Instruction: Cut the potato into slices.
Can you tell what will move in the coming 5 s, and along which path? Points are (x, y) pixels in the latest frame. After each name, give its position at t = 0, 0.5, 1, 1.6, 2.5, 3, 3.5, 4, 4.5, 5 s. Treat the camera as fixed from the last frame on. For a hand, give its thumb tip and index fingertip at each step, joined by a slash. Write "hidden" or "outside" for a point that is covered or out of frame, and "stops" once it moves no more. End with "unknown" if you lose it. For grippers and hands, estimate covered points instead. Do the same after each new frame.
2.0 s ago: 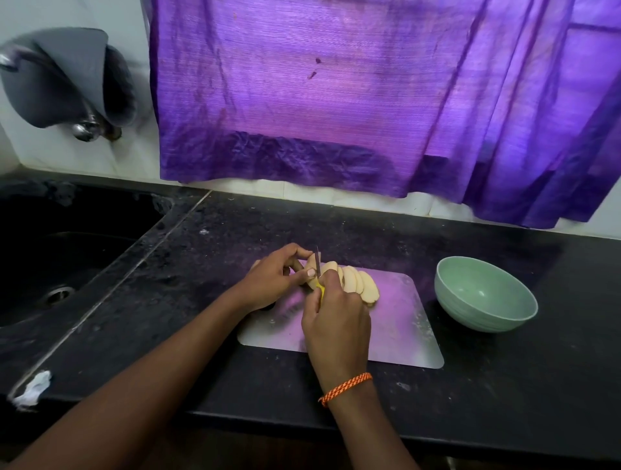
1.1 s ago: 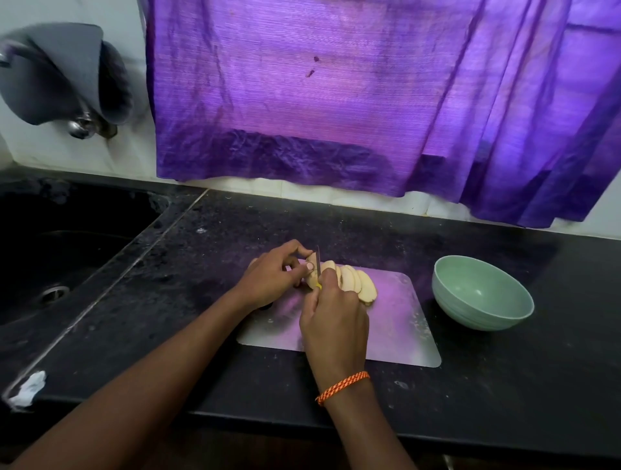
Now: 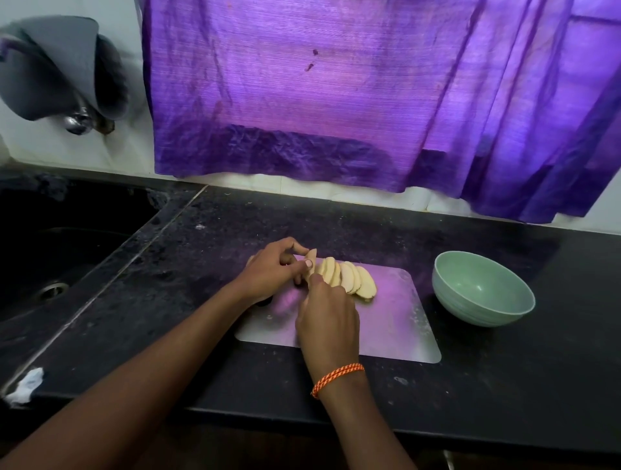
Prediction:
yellow-handled knife: (313, 274) (319, 285) (350, 267) (323, 291) (320, 280) (356, 271) (364, 283) stops
bunch of potato slices: (346, 277) (346, 277) (346, 277) (346, 277) (300, 267) (290, 258) (281, 251) stops
left hand: (313, 261)/(313, 257) (309, 263)/(320, 248) (303, 265)/(305, 258) (302, 262)/(296, 258) (280, 246)/(278, 227) (317, 256)/(322, 227) (352, 287)/(364, 259) (348, 290)/(352, 259) (353, 290)/(343, 262) (354, 281)/(345, 260)
right hand: (314, 289)/(311, 272) (319, 287)/(323, 279) (349, 270)/(350, 268) (324, 288)/(327, 280) (322, 277)/(327, 271) (359, 273)/(360, 275) (366, 283)/(367, 284) (365, 277)/(366, 278) (359, 281)/(365, 279) (356, 284)/(363, 275)

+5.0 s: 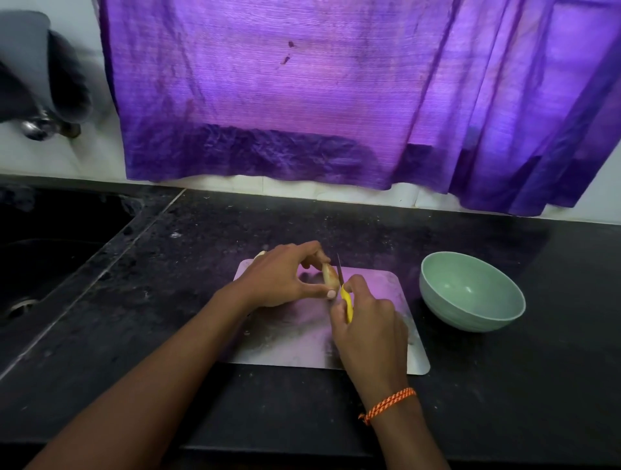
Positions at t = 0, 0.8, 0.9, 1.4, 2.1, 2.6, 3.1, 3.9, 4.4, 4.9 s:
yellow-handled knife: (343, 289) (346, 302) (344, 297) (344, 307) (350, 311) (344, 298) (341, 304) (342, 295) (341, 303) (345, 294)
right hand: (338, 294)/(345, 283) (343, 313)/(347, 300) (340, 306)/(342, 293) (344, 309)/(348, 290) (346, 313)/(352, 283) (340, 310)/(349, 291) (340, 303)/(341, 287) (338, 311)/(347, 295) (338, 316)/(342, 300) (342, 306)/(347, 293)

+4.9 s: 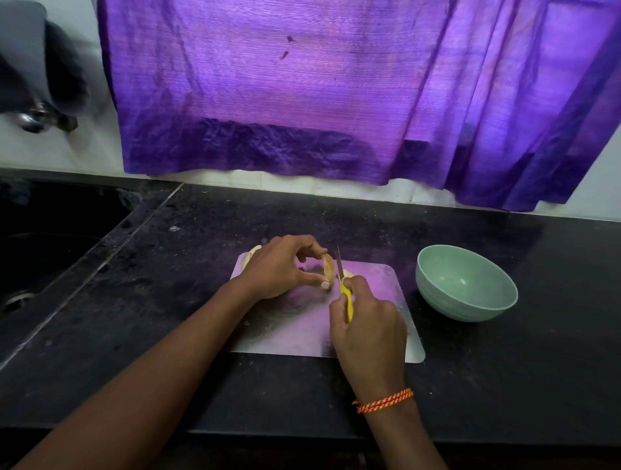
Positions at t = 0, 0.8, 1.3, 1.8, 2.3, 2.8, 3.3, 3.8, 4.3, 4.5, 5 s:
left hand: (331, 282)/(325, 259) (330, 283)/(325, 260) (331, 284)/(325, 261) (331, 287)/(321, 263) (323, 277)/(314, 252) (332, 283)/(324, 254) (334, 282)/(324, 253) (331, 282)/(321, 257) (332, 281)/(322, 259) (334, 282)/(322, 258) (336, 279)/(328, 257)
right hand: (341, 297)/(346, 284) (335, 301)/(340, 285) (336, 290)/(340, 268) (325, 318)/(334, 297) (337, 292)/(348, 261) (340, 295)/(344, 284) (332, 309)/(339, 295) (328, 311)/(337, 296) (333, 299)/(339, 287) (335, 281)/(338, 271) (340, 286)/(340, 273)

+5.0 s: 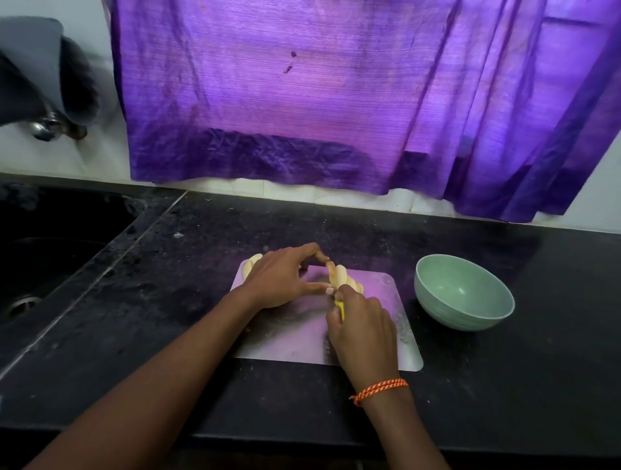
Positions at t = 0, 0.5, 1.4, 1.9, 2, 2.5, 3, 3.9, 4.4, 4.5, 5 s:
yellow-handled knife: (339, 301) (340, 307) (341, 297) (343, 291) (344, 291) (347, 294) stops
left hand: (336, 286)/(328, 264) (331, 283)/(330, 262) (337, 286)/(330, 259) (336, 289)/(332, 259) (338, 289)/(333, 258) (343, 297)/(336, 260) (341, 294)/(334, 261) (340, 294)/(333, 261) (344, 293)/(336, 259) stops
right hand: (339, 293)/(340, 280) (342, 311)/(345, 290) (341, 298)/(344, 289) (340, 298)/(346, 287) (340, 301)/(346, 287) (342, 302)/(347, 288) (345, 304)/(350, 291) (343, 301)/(349, 285) (347, 300)/(350, 291) stops

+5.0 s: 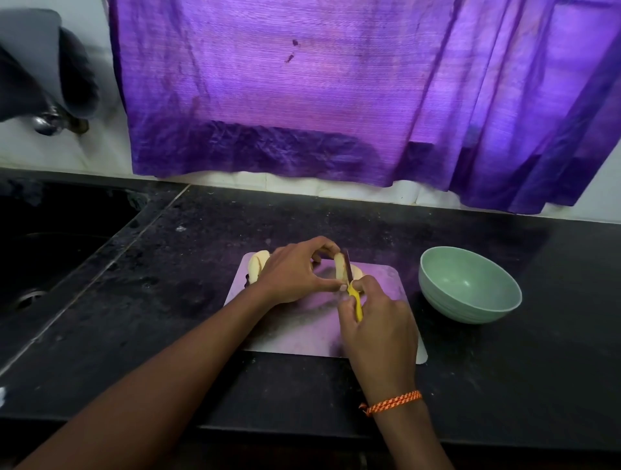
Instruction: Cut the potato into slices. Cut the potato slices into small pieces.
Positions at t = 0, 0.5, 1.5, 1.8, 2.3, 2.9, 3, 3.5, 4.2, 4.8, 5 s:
yellow-handled knife: (351, 286) (350, 286) (350, 286) (347, 287) (345, 290) (345, 291) (345, 292) (341, 297) (381, 296) (338, 284) (341, 287)
potato chunk: (341, 268) (341, 269) (341, 270) (340, 269) (339, 270) (341, 273) (340, 274) (328, 267) (325, 274) (317, 268) (318, 269)
left hand: (348, 284)/(339, 254) (348, 286)/(339, 254) (345, 288)/(337, 254) (340, 285)/(336, 255) (326, 266)/(337, 238) (334, 267)/(348, 264) (333, 268)/(348, 264) (315, 258)/(333, 258) (335, 278)/(338, 271) (320, 282)/(322, 253) (323, 282)/(333, 257)
right hand: (350, 294)/(353, 285) (347, 294)/(351, 284) (345, 285)/(346, 277) (347, 287)/(348, 279) (341, 298)/(348, 278) (342, 293)/(348, 270) (341, 293)/(347, 272) (341, 296)/(345, 282) (381, 302)/(384, 294) (340, 292)/(339, 286) (344, 292)/(342, 287)

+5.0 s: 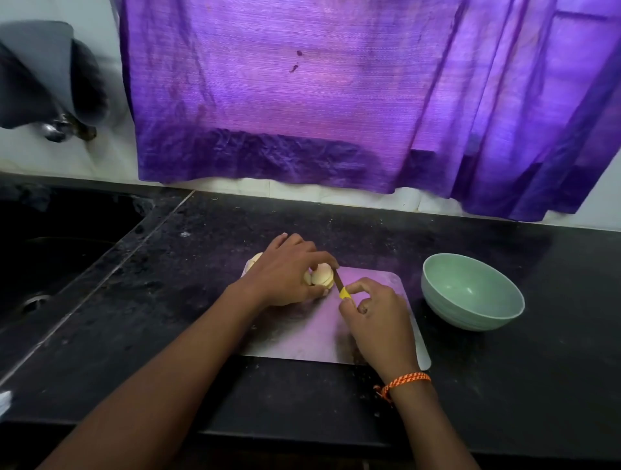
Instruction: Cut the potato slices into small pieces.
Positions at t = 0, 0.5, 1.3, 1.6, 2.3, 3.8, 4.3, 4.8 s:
yellow-handled knife: (344, 293) (369, 290) (362, 293) (360, 291) (355, 303) (379, 307) (370, 299) (365, 298)
small potato slice: (371, 289) (371, 289) (340, 289) (345, 290) (340, 287) (345, 286) (348, 287) (350, 281)
left hand: (326, 288)/(337, 263) (324, 266)/(320, 264) (343, 285)/(343, 277) (352, 292)/(341, 279) (346, 283)/(335, 275) (339, 276)/(336, 273) (340, 280)/(350, 273) (350, 272)/(340, 272)
right hand: (347, 298)/(345, 293) (373, 299)/(371, 293) (363, 297)/(363, 287) (361, 297)/(360, 281) (358, 308)/(354, 291) (380, 320)/(378, 295) (372, 308)/(369, 289) (369, 303)/(365, 294)

